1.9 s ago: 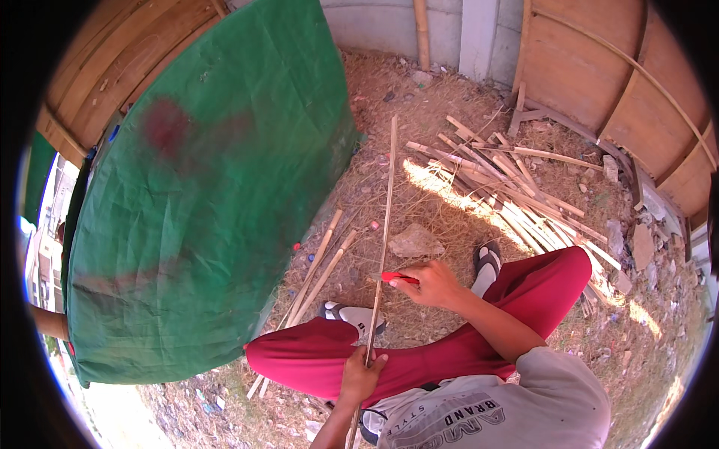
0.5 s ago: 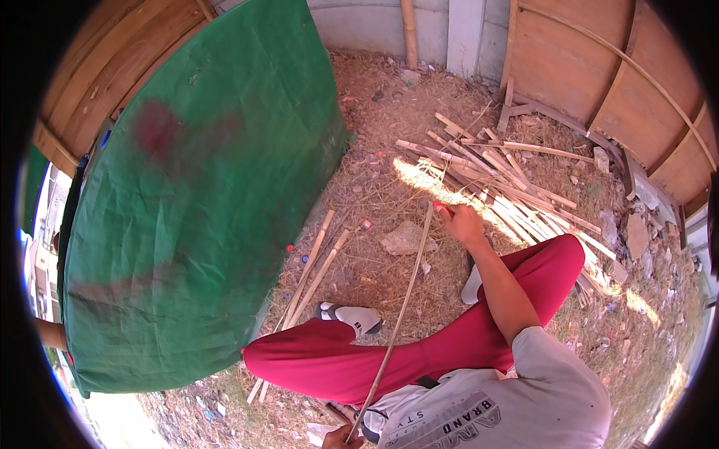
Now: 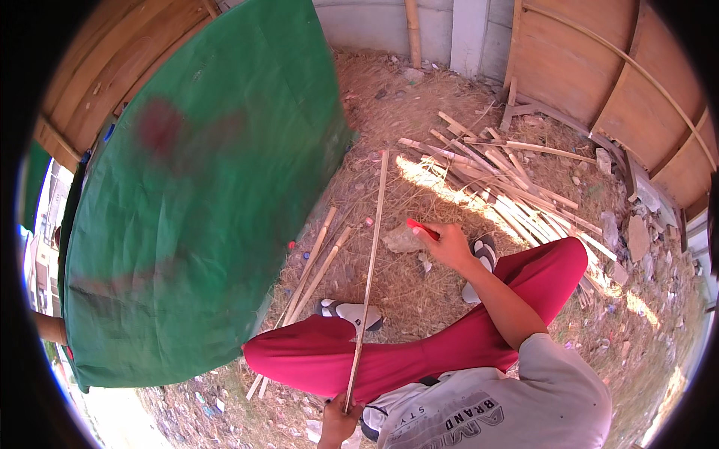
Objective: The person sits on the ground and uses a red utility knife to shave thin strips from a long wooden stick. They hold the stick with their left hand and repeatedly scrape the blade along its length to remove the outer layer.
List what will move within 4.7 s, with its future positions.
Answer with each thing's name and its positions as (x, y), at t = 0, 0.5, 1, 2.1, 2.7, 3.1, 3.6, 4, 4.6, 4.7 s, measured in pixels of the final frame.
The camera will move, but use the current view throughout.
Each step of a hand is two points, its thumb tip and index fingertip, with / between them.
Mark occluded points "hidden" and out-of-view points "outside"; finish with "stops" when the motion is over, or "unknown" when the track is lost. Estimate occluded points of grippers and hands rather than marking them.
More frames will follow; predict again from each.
long bamboo stick: (368, 286) (379, 294) (381, 299) (398, 310) (390, 308) (395, 318) (395, 328) (393, 330) (388, 330) (387, 330)
red utility knife: (424, 229) (400, 279) (400, 274) (432, 230) (422, 244) (432, 229) (441, 219) (441, 221) stops
left hand: (363, 404)/(354, 405) (385, 367)/(376, 370) (385, 371)/(376, 372) (376, 415)/(368, 415) (366, 418)/(360, 418) (364, 431)/(363, 424) (354, 446)/(351, 442) (348, 445)/(344, 443) (336, 447)/(334, 444) (335, 447)/(334, 445)
right hand: (416, 233)/(420, 228) (395, 286)/(399, 279) (395, 281)/(401, 273) (426, 234)/(433, 232) (417, 248)/(424, 246) (428, 232)/(434, 229) (436, 222)/(445, 222) (439, 223)/(447, 221) (434, 224)/(444, 227) (433, 225)/(442, 227)

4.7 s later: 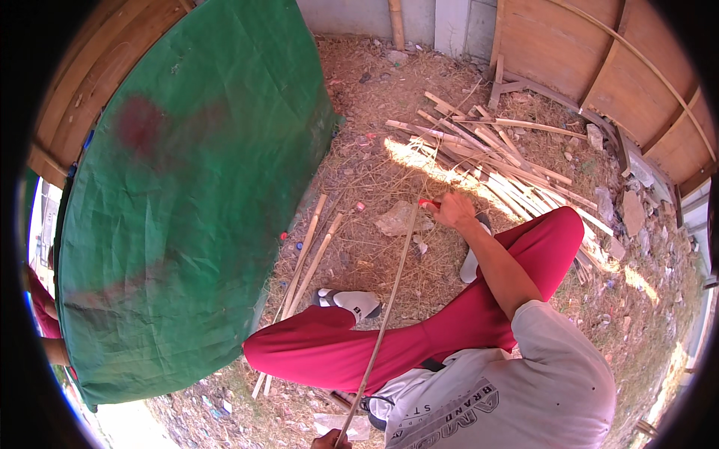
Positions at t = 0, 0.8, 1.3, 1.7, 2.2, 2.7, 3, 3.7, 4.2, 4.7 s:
long bamboo stick: (386, 317) (367, 326) (332, 286) (364, 267) (382, 256) (384, 260) (386, 260) (381, 265) (398, 275) (394, 281)
red utility knife: (429, 204) (455, 189) (444, 192) (435, 194) (419, 248) (411, 266) (410, 267) (404, 265) (428, 216) (429, 207)
left hand: (345, 441)/(344, 438) outside/(323, 448) (336, 416)/(331, 411) (369, 376)/(363, 378) (386, 346)/(375, 342) (389, 338)/(379, 336) (391, 340)/(381, 337) (388, 352)/(380, 346) (390, 384)/(386, 379) (374, 401)/(367, 384)
right hand: (426, 206)/(436, 208) (447, 193)/(457, 199) (440, 194)/(447, 189) (428, 198)/(432, 190) (413, 256)/(414, 245) (407, 273)/(410, 264) (406, 275)/(410, 264) (403, 270)/(408, 260) (423, 219)/(427, 214) (424, 210)/(428, 205)

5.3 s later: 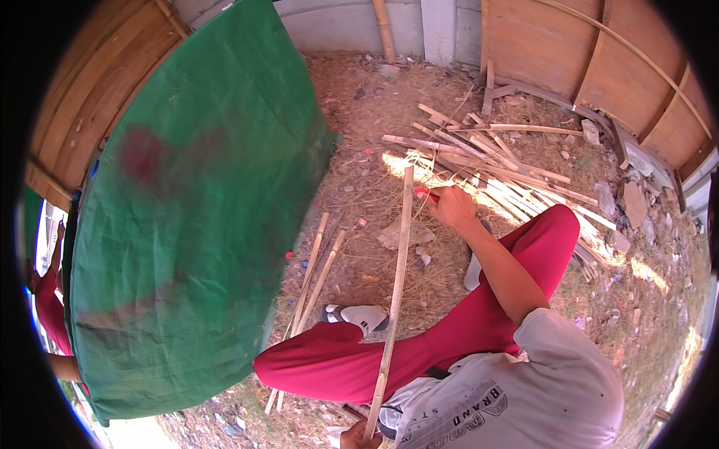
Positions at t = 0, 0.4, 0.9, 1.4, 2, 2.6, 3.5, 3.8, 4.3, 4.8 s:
long bamboo stick: (395, 305) (397, 307) (385, 297) (382, 282) (396, 267) (395, 273) (403, 290) (395, 290) (395, 299) (400, 302)
red utility knife: (427, 194) (447, 190) (436, 197) (423, 223) (411, 266) (410, 270) (430, 226) (422, 229) (422, 223) (431, 212)
left hand: (378, 428)/(374, 424) (372, 435)/(367, 432) (367, 413)/(357, 412) (385, 379)/(375, 371) (401, 351)/(390, 340) (403, 347)/(387, 332) (401, 385)/(389, 373) (393, 394)/(383, 382) (386, 414)/(379, 404) (383, 423)/(381, 412)
right hand: (423, 196)/(432, 194) (441, 189)/(452, 193) (429, 198)/(435, 199) (416, 227)/(419, 225) (405, 276)/(411, 267) (404, 278)/(409, 272) (424, 229)/(430, 228) (417, 232)/(421, 228) (417, 227)/(425, 225) (424, 216)/(431, 214)

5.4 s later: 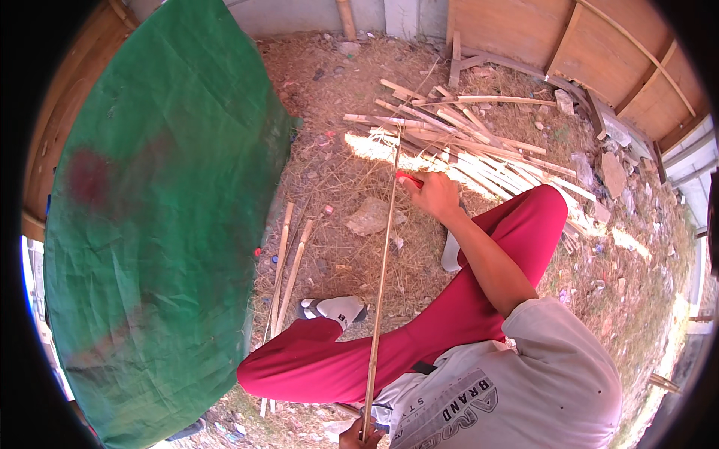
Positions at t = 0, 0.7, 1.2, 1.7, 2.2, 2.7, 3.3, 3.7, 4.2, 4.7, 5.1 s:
long bamboo stick: (382, 287) (384, 301) (358, 291) (364, 270) (362, 261) (369, 264) (363, 273) (378, 280) (395, 291) (365, 272) (367, 260)
red utility knife: (409, 178) (420, 165) (430, 164) (395, 233) (385, 265) (385, 267) (375, 263) (393, 231) (419, 185) (379, 266) (382, 269)
left hand: (381, 429)/(372, 415) (373, 443)/(364, 431) (372, 434)/(360, 424) (389, 388)/(375, 380) (391, 362)/(378, 354) (394, 358)/(382, 356) (388, 370)/(379, 368) (394, 380)/(384, 378) (388, 413)/(380, 409) (380, 388)/(371, 387) (386, 352)/(377, 351)
right hand: (404, 182)/(413, 181) (417, 167)/(428, 172) (421, 165)/(432, 169) (387, 243)/(391, 235) (380, 275)/(385, 267) (381, 276)/(386, 265) (373, 271)/(379, 258) (383, 238)/(391, 230) (410, 188)/(418, 187) (375, 274)/(381, 264) (387, 281)/(379, 263)

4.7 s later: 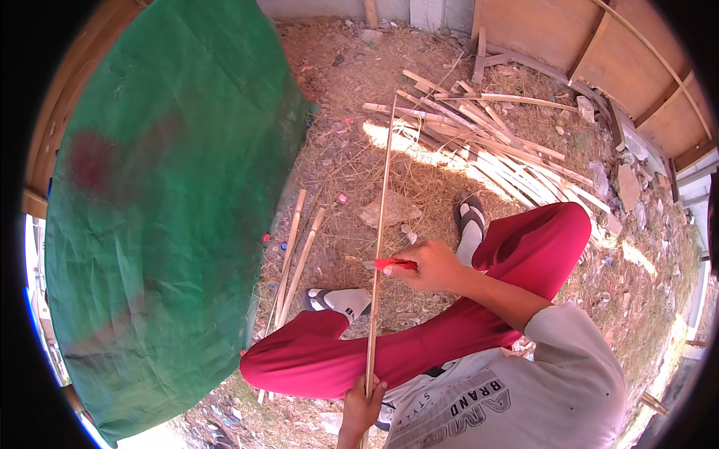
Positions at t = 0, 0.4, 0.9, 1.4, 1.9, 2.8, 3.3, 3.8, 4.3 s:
long bamboo stick: (377, 267) (381, 255) (385, 260) (404, 265) (403, 276) (394, 270) (390, 278) (388, 285) (384, 271)
red utility knife: (394, 264) (396, 267) (399, 264) (432, 206) (439, 168) (416, 232) (417, 186) (449, 151) (415, 207)
left hand: (384, 386)/(375, 385) (394, 351)/(384, 349) (398, 353)/(389, 351) (395, 381)/(387, 378) (384, 407)/(380, 402) (388, 393)/(381, 391) (383, 410)/(378, 403) (378, 415)/(374, 408) (379, 396)/(375, 391)
right hand: (390, 272)/(395, 262) (401, 280)/(394, 260) (400, 273)/(405, 259) (426, 213)/(433, 210) (436, 173)/(443, 171) (412, 244)/(418, 233) (419, 187)/(427, 186) (443, 154)/(451, 154) (410, 212)/(416, 210)

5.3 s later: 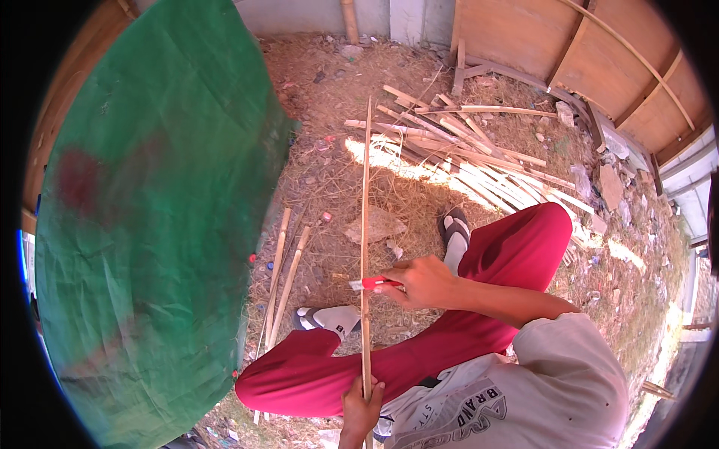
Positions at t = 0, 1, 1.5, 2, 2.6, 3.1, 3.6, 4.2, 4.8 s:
long bamboo stick: (365, 273) (371, 285) (366, 300) (368, 308) (352, 279) (357, 259) (378, 253) (382, 251) (365, 246)
red utility knife: (380, 283) (381, 233) (374, 195) (412, 156) (406, 189) (402, 223) (410, 224) (411, 213) (388, 225)
left hand: (383, 385)/(374, 384) (390, 405)/(384, 403) (382, 427)/(381, 429) (378, 432)/(376, 433) (380, 396)/(376, 391) (392, 367)/(384, 356) (401, 367)/(392, 352) (389, 355)/(367, 341) (385, 341)/(370, 344)
right hand: (382, 287)/(390, 275) (378, 240)/(386, 233) (375, 199)/(382, 193) (410, 158)/(420, 159) (405, 201)/(402, 205) (394, 232)/(393, 229) (392, 225)/(397, 242) (392, 222)/(386, 221) (391, 237)/(386, 219)

